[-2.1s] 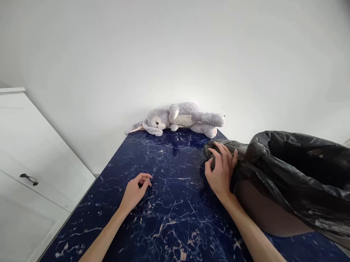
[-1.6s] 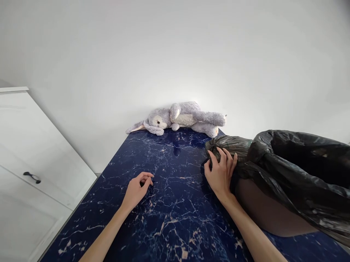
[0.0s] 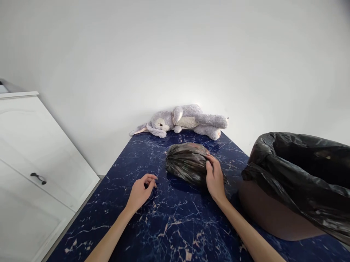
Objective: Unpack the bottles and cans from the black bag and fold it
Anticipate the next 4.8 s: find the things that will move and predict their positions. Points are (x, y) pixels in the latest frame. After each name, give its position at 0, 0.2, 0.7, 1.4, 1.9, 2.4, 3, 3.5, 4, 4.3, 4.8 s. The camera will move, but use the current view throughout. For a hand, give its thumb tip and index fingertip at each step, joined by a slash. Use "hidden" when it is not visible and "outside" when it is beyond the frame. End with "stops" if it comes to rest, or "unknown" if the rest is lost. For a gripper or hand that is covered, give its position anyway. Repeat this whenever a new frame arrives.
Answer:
black plastic bag: (189, 163) (174, 163) (172, 167) (172, 164) (173, 160) (172, 160) (172, 160) (172, 162) (174, 162) (172, 162) (169, 163)
left hand: (155, 179)/(157, 180) (154, 178)/(156, 179) (151, 175)/(150, 172) (169, 191)/(176, 181) (163, 185)/(169, 175) (157, 181)/(159, 176) (138, 171)/(138, 172) (145, 172)/(140, 172) (158, 178)/(154, 176) (151, 174)/(151, 178) (144, 171)/(147, 180)
right hand: (209, 162)/(205, 156) (189, 173)/(185, 160) (197, 169)/(194, 166) (187, 177)/(182, 167) (184, 179)/(184, 178) (187, 176)/(188, 178) (204, 165)/(207, 167) (198, 166)/(202, 166) (185, 181)/(183, 174) (180, 184)/(179, 177) (185, 178)/(184, 176)

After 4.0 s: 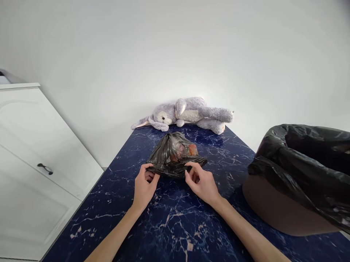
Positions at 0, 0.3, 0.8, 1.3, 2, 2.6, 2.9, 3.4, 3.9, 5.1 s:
black plastic bag: (176, 155) (173, 155) (170, 155) (172, 156) (174, 157) (170, 161) (169, 161) (172, 165) (171, 167) (183, 164)
left hand: (160, 171)/(156, 169) (152, 166)/(152, 171) (145, 163)/(148, 173) (150, 165)/(153, 176) (152, 167)/(157, 180) (139, 161)/(143, 172) (144, 165)/(136, 162) (162, 176)/(160, 166) (138, 167)/(147, 165) (157, 168)/(160, 172)
right hand: (187, 174)/(185, 167) (182, 177)/(181, 170) (187, 170)/(186, 169) (180, 181)/(176, 179) (187, 177)/(182, 176) (186, 175)/(179, 170) (189, 172)/(183, 162) (184, 177)/(182, 173) (184, 180)/(183, 184) (184, 183)/(184, 188)

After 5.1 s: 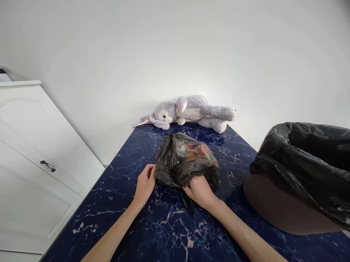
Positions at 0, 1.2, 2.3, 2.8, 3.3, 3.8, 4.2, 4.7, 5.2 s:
left hand: (157, 166)/(161, 170) (158, 165)/(160, 173) (158, 166)/(161, 172) (159, 166)/(161, 172) (159, 166)/(161, 171) (160, 167)/(161, 174) (160, 167)/(161, 173) (161, 169)/(162, 170) (163, 171)/(161, 170)
right hand: (184, 181)/(184, 186) (190, 175)/(187, 175) (187, 178)/(180, 169) (186, 172)/(187, 157) (184, 178)/(181, 165) (185, 178)/(179, 167) (186, 176)/(179, 164) (185, 177)/(179, 167) (186, 178)/(179, 169)

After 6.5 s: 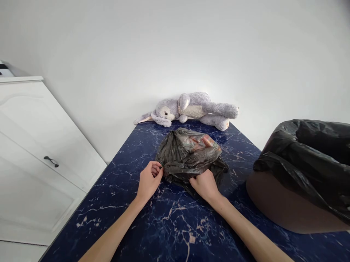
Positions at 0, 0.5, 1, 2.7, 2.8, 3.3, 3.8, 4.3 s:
black plastic bag: (188, 156) (188, 157) (189, 157) (180, 162) (179, 160) (184, 154) (189, 154) (189, 154)
clear plastic bottle with teal cap: hidden hidden hidden (197, 155) (194, 163) (188, 193) (172, 195) (167, 198)
left hand: (163, 168)/(162, 168) (163, 168)/(162, 168) (164, 168)/(162, 168) (147, 161)/(149, 159) (147, 161)/(148, 157) (171, 180)/(172, 174) (163, 165)/(174, 181) (166, 184)/(179, 181)

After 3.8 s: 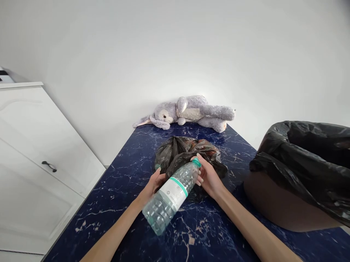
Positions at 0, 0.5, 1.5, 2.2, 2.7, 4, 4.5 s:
black plastic bag: (186, 155) (186, 155) (190, 173) (188, 169) (188, 169) (188, 167) (190, 164)
clear plastic bottle with teal cap: (172, 196) (166, 199) (151, 179) (125, 160) (116, 156) stops
left hand: (162, 167)/(173, 183) (166, 186)/(178, 183) (150, 183)/(161, 171) (131, 156)/(130, 151) (131, 155)/(111, 149) (162, 175)/(161, 174) (158, 167)/(155, 171)
right hand: (198, 155)/(191, 162) (192, 161)/(187, 164) (194, 159)/(196, 165) (207, 154)/(206, 163) (204, 155)/(203, 163) (189, 172)/(184, 161) (183, 179)/(176, 173)

